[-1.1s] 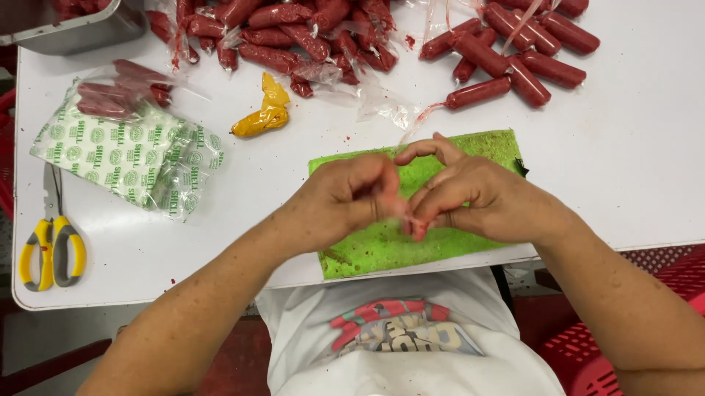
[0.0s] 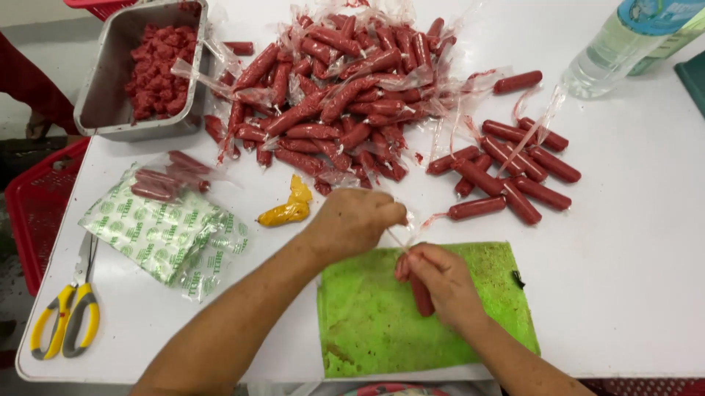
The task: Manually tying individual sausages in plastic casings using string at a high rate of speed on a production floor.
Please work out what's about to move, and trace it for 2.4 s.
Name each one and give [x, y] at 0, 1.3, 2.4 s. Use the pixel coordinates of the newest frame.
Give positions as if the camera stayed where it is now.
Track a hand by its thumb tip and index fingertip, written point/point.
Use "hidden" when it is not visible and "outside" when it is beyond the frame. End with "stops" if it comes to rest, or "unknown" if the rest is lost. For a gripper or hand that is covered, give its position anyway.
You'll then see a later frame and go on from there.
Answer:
red sausage in plastic casing: [421, 290] hidden [409, 333]
left hand: [398, 215]/[404, 217] [329, 344]/[357, 315] [350, 296]/[389, 291]
right hand: [411, 253]/[399, 269] [403, 326]/[397, 328] [440, 318]/[439, 305]

